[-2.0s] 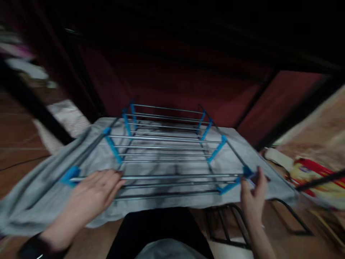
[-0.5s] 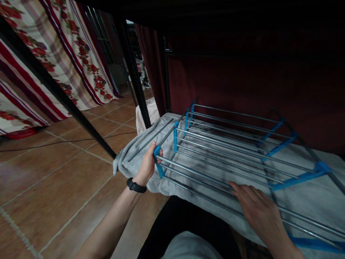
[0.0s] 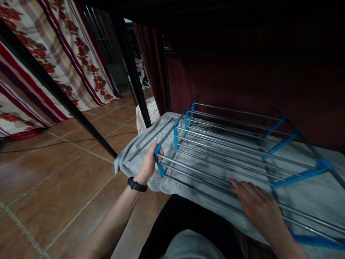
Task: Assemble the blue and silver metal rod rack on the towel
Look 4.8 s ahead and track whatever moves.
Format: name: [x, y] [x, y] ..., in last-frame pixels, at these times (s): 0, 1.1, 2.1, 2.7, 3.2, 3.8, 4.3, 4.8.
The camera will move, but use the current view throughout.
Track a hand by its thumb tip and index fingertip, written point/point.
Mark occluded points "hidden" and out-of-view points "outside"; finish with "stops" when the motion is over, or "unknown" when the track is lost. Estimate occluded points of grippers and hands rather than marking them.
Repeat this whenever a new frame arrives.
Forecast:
blue and silver rod rack: [227, 155] [228, 156] [226, 146] stops
right hand: [238, 192]/[229, 181] [227, 188]/[231, 188] outside outside [330, 158]/[324, 159] [321, 159]/[313, 157] stops

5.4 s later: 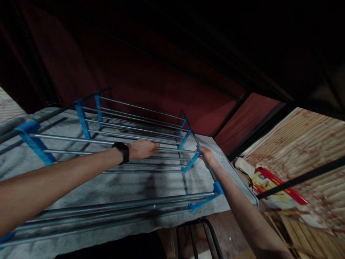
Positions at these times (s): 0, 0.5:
blue and silver rod rack: [137, 155] [139, 162]

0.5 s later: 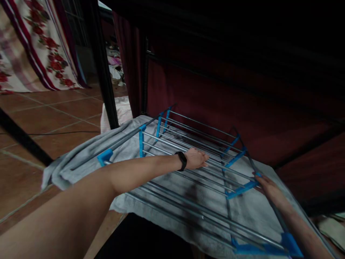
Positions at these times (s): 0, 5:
right hand: [255, 177]/[253, 175] [169, 230]/[172, 227]

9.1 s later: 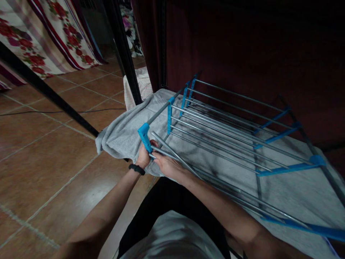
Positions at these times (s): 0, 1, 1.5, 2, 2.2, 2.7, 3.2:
silver metal rod: [189, 168] [196, 174] [189, 143] [131, 80] [132, 119] [137, 139] [137, 139]
left hand: [149, 138]/[156, 147] [186, 168]/[200, 165] [188, 134]/[182, 134] [75, 140]/[74, 138] [114, 149]/[113, 146] [142, 141]/[144, 143] [150, 138]/[153, 146]

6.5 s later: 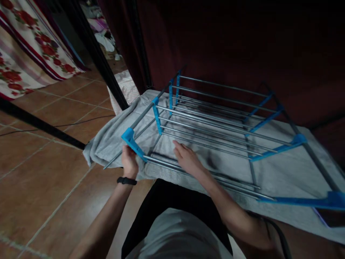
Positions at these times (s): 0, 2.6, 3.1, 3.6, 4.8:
blue and silver rod rack: [208, 137] [211, 127] [205, 130] [205, 130] [205, 127]
silver metal rod: hidden hidden [198, 153] [194, 156] [211, 151]
right hand: [176, 151]/[173, 142] [310, 209]/[314, 197] [293, 203]/[296, 194] outside [300, 136]/[295, 137]

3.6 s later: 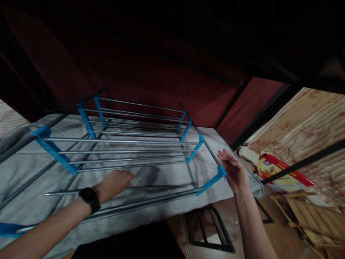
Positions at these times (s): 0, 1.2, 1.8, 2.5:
blue and silver rod rack: [137, 153] [138, 149] [137, 149] [145, 155]
silver metal rod: [121, 189] [129, 178] stops
left hand: [129, 183]/[130, 185] [183, 144]/[183, 145] stops
right hand: [229, 161]/[224, 152] [199, 139]/[199, 140] [199, 139]/[198, 139] [197, 143]/[198, 135]

